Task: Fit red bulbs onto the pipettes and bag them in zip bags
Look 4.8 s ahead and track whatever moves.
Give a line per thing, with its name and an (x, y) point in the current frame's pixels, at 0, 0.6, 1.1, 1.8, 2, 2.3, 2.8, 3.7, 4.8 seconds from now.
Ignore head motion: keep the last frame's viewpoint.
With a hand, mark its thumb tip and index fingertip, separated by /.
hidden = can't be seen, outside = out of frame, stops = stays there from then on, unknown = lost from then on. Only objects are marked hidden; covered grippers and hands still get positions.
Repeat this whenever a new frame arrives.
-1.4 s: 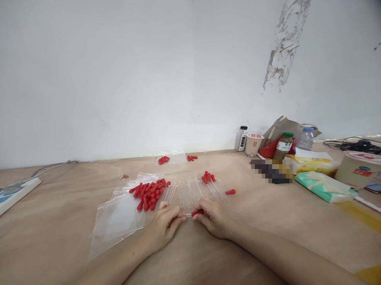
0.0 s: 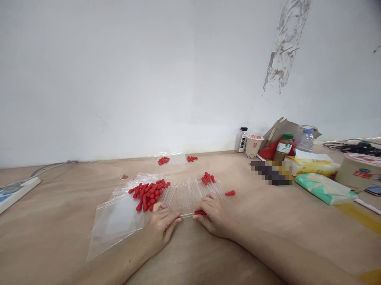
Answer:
red rubber bulb: (200, 213) (209, 182) (213, 180) (219, 178) stops
clear glass pipette: (186, 215) (191, 196) (206, 194) (223, 190) stops
red rubber bulb: (230, 193) (230, 193) (230, 193) (230, 194) (229, 193) (229, 184) (194, 201) (191, 208) (193, 213)
clear glass pipette: hidden hidden hidden hidden hidden (176, 187) (177, 208) (180, 209) (183, 214)
left hand: (179, 218)/(183, 220) (182, 216)/(183, 206) (173, 201)/(169, 199) (175, 192)/(173, 193) (175, 192)/(173, 192) (172, 191)/(171, 193) (167, 212)/(175, 210) (169, 213)/(178, 210) (173, 216)/(183, 214)
right hand: (195, 216)/(196, 215) (204, 182)/(206, 179) (213, 172)/(212, 171) (230, 195)/(233, 193) (230, 197)/(232, 195) (226, 185)/(231, 187) (195, 205)/(193, 204) (190, 212)/(185, 211) (189, 216)/(188, 217)

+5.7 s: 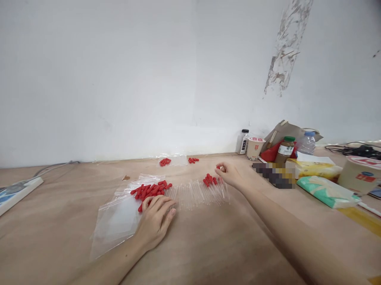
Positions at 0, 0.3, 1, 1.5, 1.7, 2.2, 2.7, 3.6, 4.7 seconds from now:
red rubber bulb: (218, 168) (214, 175) stops
clear glass pipette: (223, 183) (222, 186) (219, 190) (219, 190) (219, 190) (219, 190) (219, 190) hidden hidden
red rubber bulb: hidden hidden hidden (170, 179) (181, 205) (180, 214) (183, 208) (186, 220) (180, 216)
clear glass pipette: hidden hidden hidden hidden (228, 185) (195, 206) (195, 205) (194, 219) (191, 214)
left hand: (173, 209)/(177, 204) (173, 210)/(176, 208) (166, 188)/(165, 188) (168, 182)/(167, 185) (176, 207)/(174, 211) (185, 217)/(184, 218) (183, 213)/(180, 210) (187, 221)/(189, 224) (184, 217)/(183, 219)
right hand: (216, 169)/(215, 166) (212, 175)/(214, 174) (224, 185)/(228, 187) (224, 179)/(226, 187) (225, 174)/(224, 183) (199, 209)/(200, 210) (201, 211)/(196, 209) (199, 218)/(194, 218) (196, 215)/(195, 217)

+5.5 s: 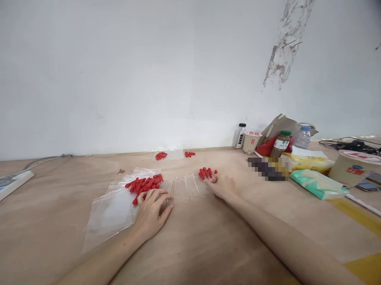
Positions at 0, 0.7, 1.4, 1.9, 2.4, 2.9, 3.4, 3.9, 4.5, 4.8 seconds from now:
clear glass pipette: (208, 193) (221, 185) hidden hidden (221, 185) (221, 185) (221, 185) (221, 185) (221, 185) hidden
red rubber bulb: hidden hidden hidden (157, 183) (177, 209) (176, 202) (176, 203) (178, 208) (177, 212) (177, 204)
clear glass pipette: hidden hidden hidden hidden (193, 188) (189, 198) (187, 202) (187, 206) (186, 209) (187, 204)
left hand: (170, 203)/(173, 200) (166, 200)/(165, 195) (156, 184)/(154, 183) (159, 183)/(158, 185) (170, 212)/(174, 211) (177, 203)/(178, 204) (176, 203)/(180, 202) (179, 209)/(181, 210) (180, 212)/(182, 212) (175, 206)/(179, 199)
right hand: (208, 179)/(213, 187) (220, 182)/(220, 182) (219, 179)/(222, 188) (214, 172)/(214, 174) (202, 195)/(192, 189) (197, 199)/(192, 200) (194, 204)/(188, 204) (194, 205)/(189, 208) (191, 209)/(186, 212) (191, 202)/(192, 206)

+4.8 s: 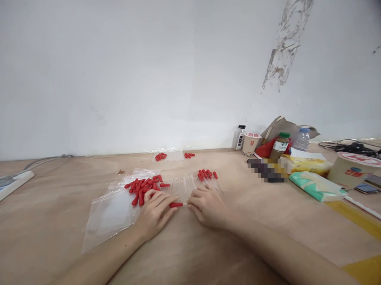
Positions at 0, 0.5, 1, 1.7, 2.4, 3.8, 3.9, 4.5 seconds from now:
red rubber bulb: (176, 205) (218, 173) (217, 174) (218, 175) (218, 175) (218, 175) (218, 175) hidden
clear glass pipette: (186, 205) (223, 183) (223, 185) (223, 186) (224, 187) (224, 187) (224, 187) hidden
red rubber bulb: hidden hidden hidden (165, 183) (171, 200) (176, 211) (176, 211) (210, 163)
clear glass pipette: hidden hidden hidden hidden (189, 194) (184, 210) (184, 209) (217, 174)
left hand: (174, 207)/(178, 200) (167, 202)/(169, 199) (164, 191)/(165, 189) (167, 183)/(165, 185) (173, 202)/(175, 200) (179, 211)/(181, 212) (179, 211)/(181, 211) (167, 200)/(170, 195)
right hand: (190, 203)/(191, 207) (224, 180)/(223, 183) (219, 180)/(220, 181) (214, 180)/(216, 183) (196, 198)/(187, 195) (187, 208)/(187, 213) (186, 208)/(186, 213) (214, 172)/(213, 171)

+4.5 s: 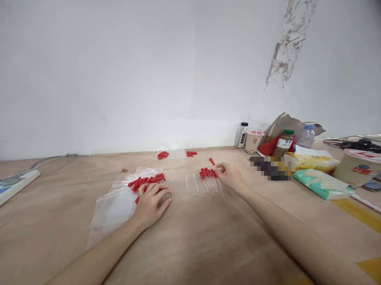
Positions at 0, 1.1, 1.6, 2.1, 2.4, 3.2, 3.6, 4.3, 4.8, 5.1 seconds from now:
red rubber bulb: (212, 162) (216, 171) (217, 171) (217, 171) (217, 171) (217, 171) hidden hidden hidden hidden
clear glass pipette: (219, 173) (219, 181) hidden hidden hidden hidden hidden hidden hidden hidden
red rubber bulb: hidden hidden (154, 187) (159, 186) (169, 186) (179, 193) (176, 197) (177, 206) (176, 211) (177, 202)
clear glass pipette: hidden hidden hidden hidden (197, 181) (192, 190) (188, 198) (188, 205) (187, 209) (186, 202)
left hand: (169, 198)/(172, 193) (171, 198)/(170, 196) (160, 185)/(158, 186) (161, 186)/(161, 187) (167, 190)/(169, 188) (175, 197)/(180, 191) (178, 198)/(181, 197) (183, 207)/(183, 207) (184, 213)/(184, 212) (182, 204)/(182, 202)
right hand: (216, 170)/(215, 170) (216, 182)/(217, 187) (215, 178)/(217, 183) (206, 178)/(204, 179) (205, 185)/(199, 184) (198, 193)/(195, 195) (194, 200)/(192, 202) (195, 204)/(193, 207) (192, 207)/(192, 213) (190, 204)/(192, 207)

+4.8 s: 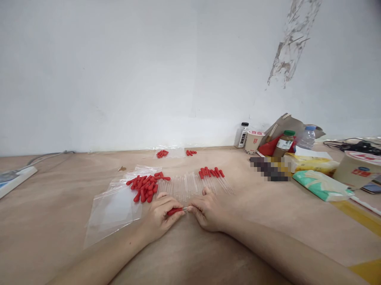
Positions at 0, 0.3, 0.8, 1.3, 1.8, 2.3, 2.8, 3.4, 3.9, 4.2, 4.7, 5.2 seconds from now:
red rubber bulb: (175, 211) (176, 201) (216, 170) (215, 169) (215, 170) hidden hidden hidden hidden hidden hidden hidden
red rubber bulb: hidden hidden hidden hidden (167, 178) (167, 178) (170, 180) (173, 198) (173, 200) (176, 207) (174, 211) (176, 209)
clear glass pipette: hidden hidden hidden hidden hidden hidden (213, 172) (189, 197) (187, 200) (187, 205) (186, 209) (185, 209)
left hand: (183, 212)/(183, 211) (180, 203)/(181, 201) (172, 198)/(173, 192) (172, 199)/(174, 197) (167, 192)/(167, 187) (166, 177)/(170, 178) (170, 183)/(172, 181) (174, 201)/(173, 195) (176, 202)/(179, 198) (177, 207)/(182, 208) (179, 212)/(182, 213) (176, 212)/(183, 207)
right hand: (191, 206)/(191, 212) (189, 203)/(191, 206) (218, 177)/(218, 177) (212, 177)/(213, 178) (212, 179)/(211, 183) (212, 182)/(212, 183) (212, 173)/(213, 179) (196, 198)/(194, 201) (195, 201)/(193, 204) (195, 203)/(191, 207) (193, 207)/(193, 213) (189, 210)/(190, 216)

